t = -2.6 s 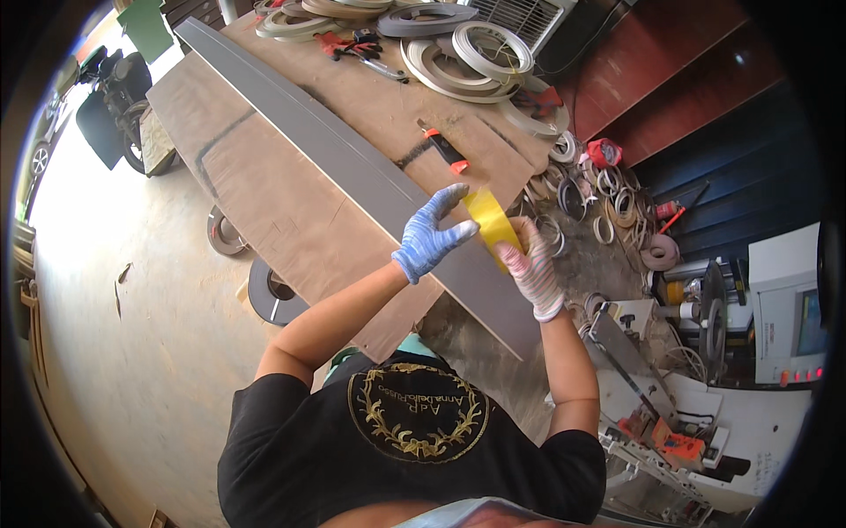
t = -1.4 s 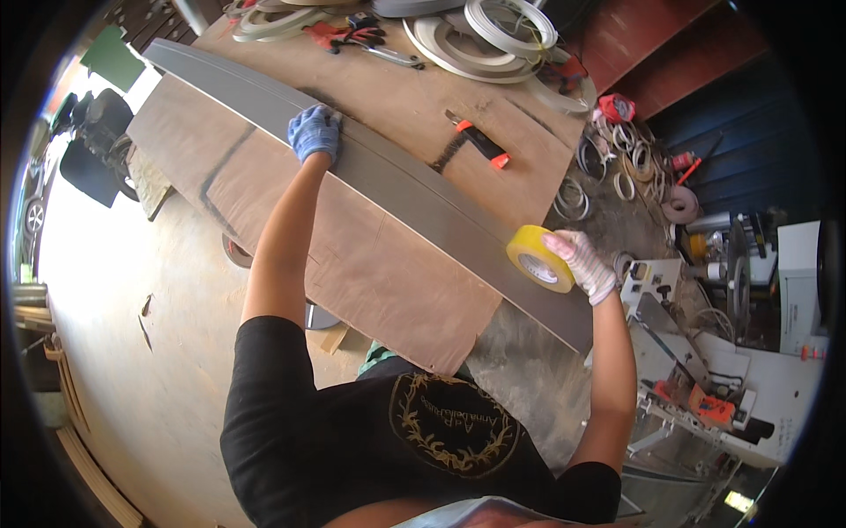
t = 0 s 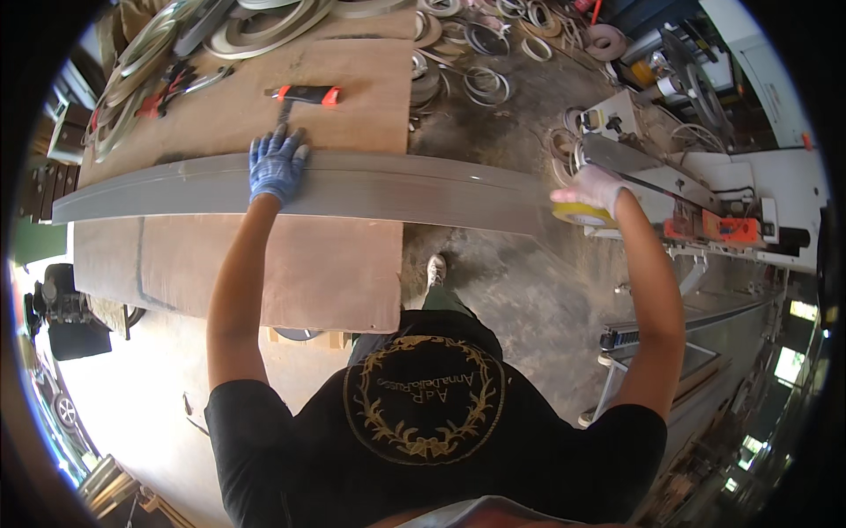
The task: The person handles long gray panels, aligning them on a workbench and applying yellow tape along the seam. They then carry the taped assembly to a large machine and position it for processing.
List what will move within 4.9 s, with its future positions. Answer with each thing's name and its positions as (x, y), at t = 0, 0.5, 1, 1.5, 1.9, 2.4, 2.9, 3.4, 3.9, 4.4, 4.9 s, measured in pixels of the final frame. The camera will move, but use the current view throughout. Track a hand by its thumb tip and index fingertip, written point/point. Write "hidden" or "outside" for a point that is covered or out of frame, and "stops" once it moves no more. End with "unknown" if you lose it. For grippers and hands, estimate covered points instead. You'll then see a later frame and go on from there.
yellow tape roll: (582, 214) (565, 210) (563, 205) (563, 206) (560, 209) (559, 212) (555, 210) (554, 210) (581, 207) (567, 248) (564, 281)
orange and black utility knife: (305, 95) (305, 95) (305, 95) (305, 95) (311, 99) (475, 182) (514, 143) (495, 155) (491, 161) (480, 155) (304, 93)
left hand: (305, 148)/(300, 128) (304, 151)/(298, 127) (499, 236)/(510, 188) (511, 229)/(518, 186) (322, 109)/(312, 84) (459, 191)/(480, 162) (513, 158)/(513, 148) (504, 154)/(497, 140) (498, 157)/(482, 137) (490, 148)/(478, 142) (342, 102)/(338, 96)
right hand: (557, 199)/(583, 194) (543, 194)/(569, 186) (541, 192)/(561, 183) (540, 192)/(535, 189) (544, 190)/(540, 192) (540, 191)/(538, 188) (539, 191)/(537, 188) (539, 192)/(537, 190) (535, 194)/(535, 192) (575, 229)/(572, 220) (589, 270)/(580, 259)

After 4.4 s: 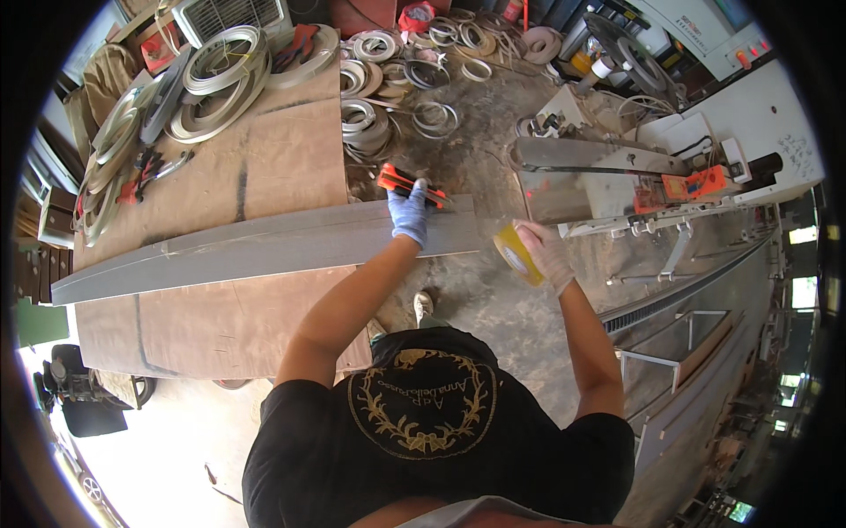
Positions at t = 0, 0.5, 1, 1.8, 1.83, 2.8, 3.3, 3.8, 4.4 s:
yellow tape roll: (518, 252) (521, 284) (516, 278) (516, 266) (518, 265) (537, 277) (537, 287) (522, 273) (313, 150)
orange and black utility knife: (411, 186) (249, 166) (241, 174) stops
long gray panels taped together: (251, 247) (251, 247) (251, 247) (251, 247) (223, 257) (225, 278) (259, 264) (266, 254) (195, 261)
left hand: (420, 177)/(410, 175) (280, 168)/(279, 163) (446, 260)/(453, 204) (385, 269)/(388, 204) (387, 269)/(392, 204) (395, 287)/(410, 242) (377, 252)/(393, 218) (330, 257)/(321, 205) (343, 256)/(338, 201)
right hand: (521, 231)/(518, 223) (542, 266)/(532, 258) (535, 265)/(526, 257) (540, 241)/(526, 234) (541, 239)/(527, 233) (569, 254)/(550, 245) (572, 269)/(554, 261) (549, 254)/(537, 247) (329, 156)/(318, 123)

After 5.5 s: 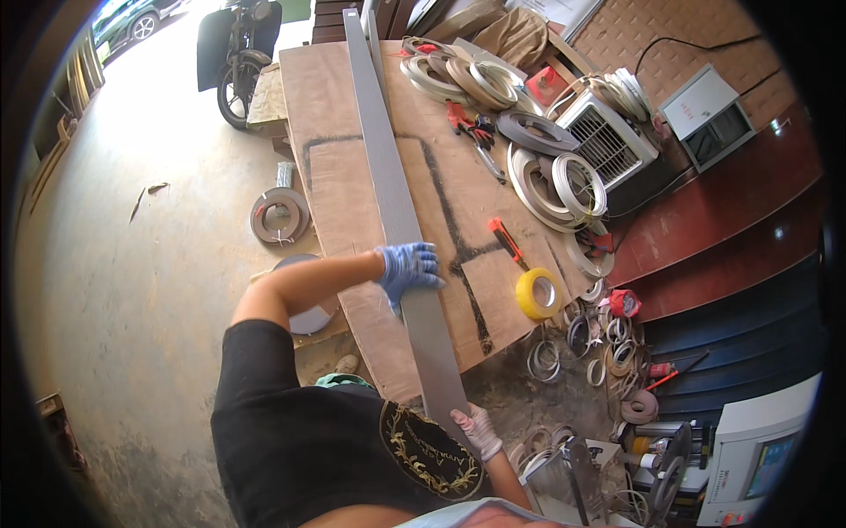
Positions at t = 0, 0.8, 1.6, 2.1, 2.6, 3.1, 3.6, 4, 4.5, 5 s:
yellow tape roll: (537, 294) (537, 294) (537, 294) (537, 294) (537, 294) (538, 291) (522, 345) (525, 363) (524, 423) (508, 426)
long gray panels taped together: (394, 205) (421, 209) (438, 240) (442, 248) (437, 240) stops
left hand: (400, 315)/(446, 287) (414, 303)/(449, 284) (434, 283)/(434, 281) (445, 323)/(447, 292) (456, 321)/(456, 277) (440, 315)/(459, 279) (439, 214)/(429, 180) (460, 279)/(466, 248) (463, 427)/(495, 384) (464, 441)/(487, 406)
right hand: (453, 410)/(449, 406) (455, 411)/(449, 408) (493, 409)/(484, 409) (493, 397)/(488, 392) (506, 386)/(509, 376) (522, 311)/(538, 295) (509, 373)/(515, 364) (531, 406)/(522, 381) (537, 450)/(523, 445) (476, 412)/(480, 401)

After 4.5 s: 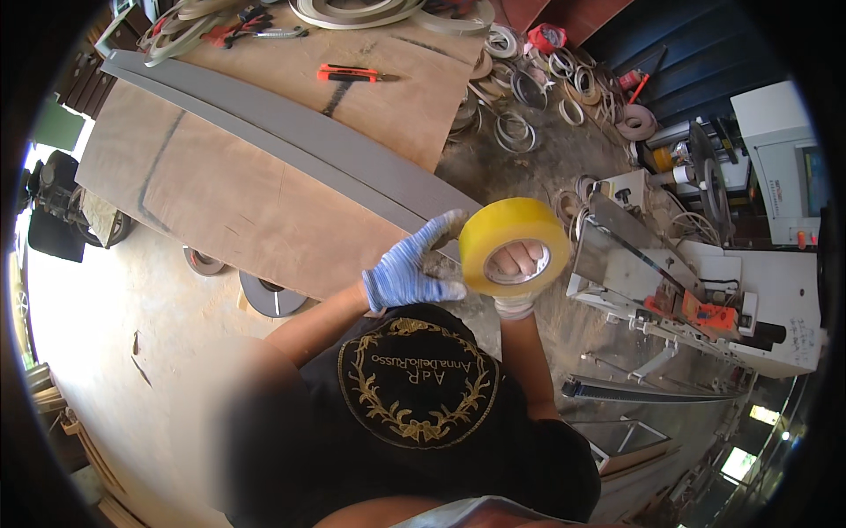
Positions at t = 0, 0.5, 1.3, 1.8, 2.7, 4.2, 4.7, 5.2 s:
yellow tape roll: (514, 248) (506, 251) (455, 259) (451, 239) (425, 244) (443, 279) (441, 277) (461, 273)
left hand: (460, 290)/(459, 215) (478, 298)/(469, 245) (427, 278)/(416, 221) (434, 280)/(438, 235) (422, 270)/(412, 219) (439, 286)/(434, 253) (416, 242)/(419, 241) (419, 218)/(420, 218)
right hand: (561, 252)/(542, 256) (477, 242)/(470, 231) (497, 252)/(472, 251) (476, 246)/(473, 239) (466, 260)/(474, 226) (455, 266)/(441, 266) (433, 296)/(430, 264) (451, 299)/(448, 255)

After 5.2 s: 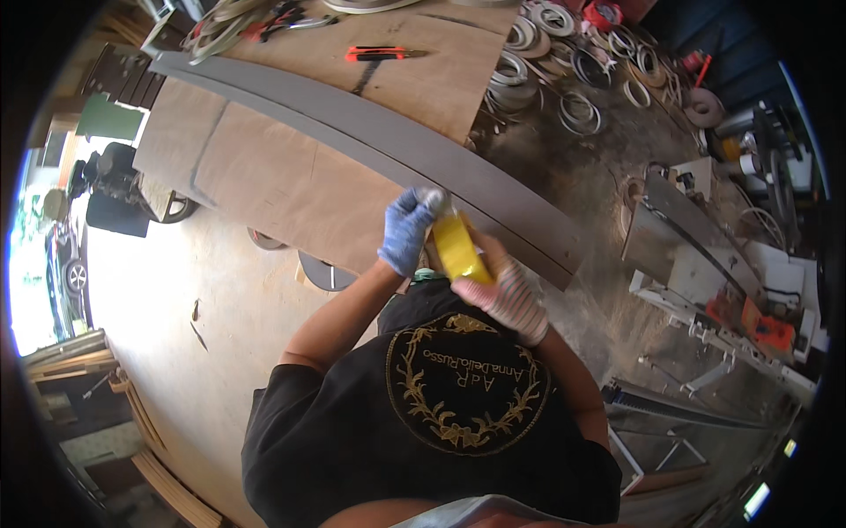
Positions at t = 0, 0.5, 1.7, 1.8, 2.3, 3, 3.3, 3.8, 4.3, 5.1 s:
yellow tape roll: (461, 252) (574, 263) (584, 281) (583, 281) (577, 282) (577, 281) (578, 281) (583, 286) (580, 286) (595, 262)
orange and black utility knife: (378, 54) (378, 54) (378, 54) (378, 54) (378, 54) (378, 54) (384, 52) (501, 223) (509, 230) (371, 37)
left hand: (438, 195)/(441, 195) (313, 126)/(308, 129) (447, 196)/(444, 160) (503, 266)/(516, 221) (496, 273)/(513, 223) (376, 78)/(359, 50) (388, 62)/(376, 51) (482, 234)/(503, 214) (494, 243)/(516, 223) (511, 176)/(539, 127)
right hand: (461, 281)/(466, 234) (566, 250)/(559, 236) (588, 255)/(580, 246) (582, 255)/(577, 248) (570, 265)/(570, 250) (580, 263)/(575, 250) (564, 265)/(567, 254) (556, 264)/(551, 269) (550, 264)/(546, 266) (618, 260)/(618, 262)

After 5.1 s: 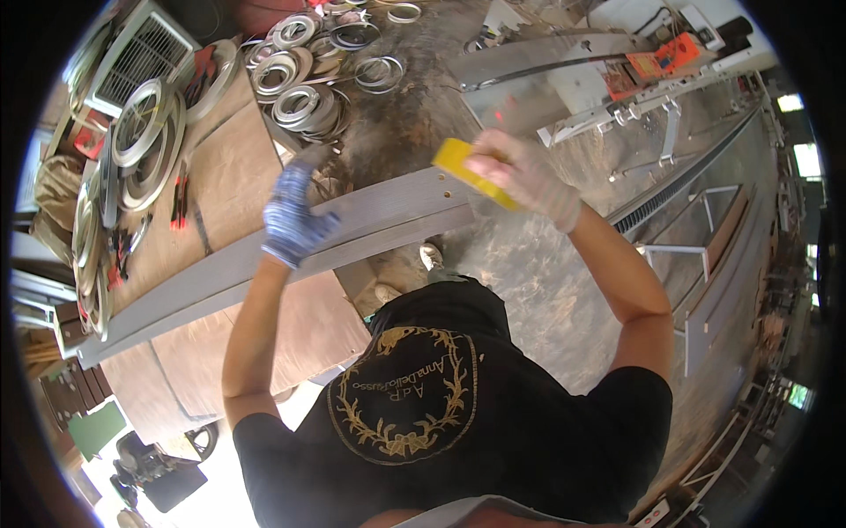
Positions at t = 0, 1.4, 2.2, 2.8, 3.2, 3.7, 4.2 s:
yellow tape roll: (476, 173) (229, 187) (229, 187) (229, 187) (229, 187) (229, 187) hidden
long gray panels taped together: (258, 263) (254, 277) (460, 370) (597, 392) (651, 434) (672, 476) (696, 498)
left hand: (339, 201)/(315, 150) (285, 304)/(257, 239) (366, 369)/(361, 326) (517, 403)/(511, 378) (629, 412)/(632, 388) (642, 447)/(650, 421) (663, 467)/(671, 454)
right hand: (470, 167)/(475, 165) (451, 209)/(443, 207) (605, 333)/(595, 320) (616, 381)/(606, 365) (636, 423)/(634, 406) (672, 461)/(676, 449) (688, 495)/(695, 481)

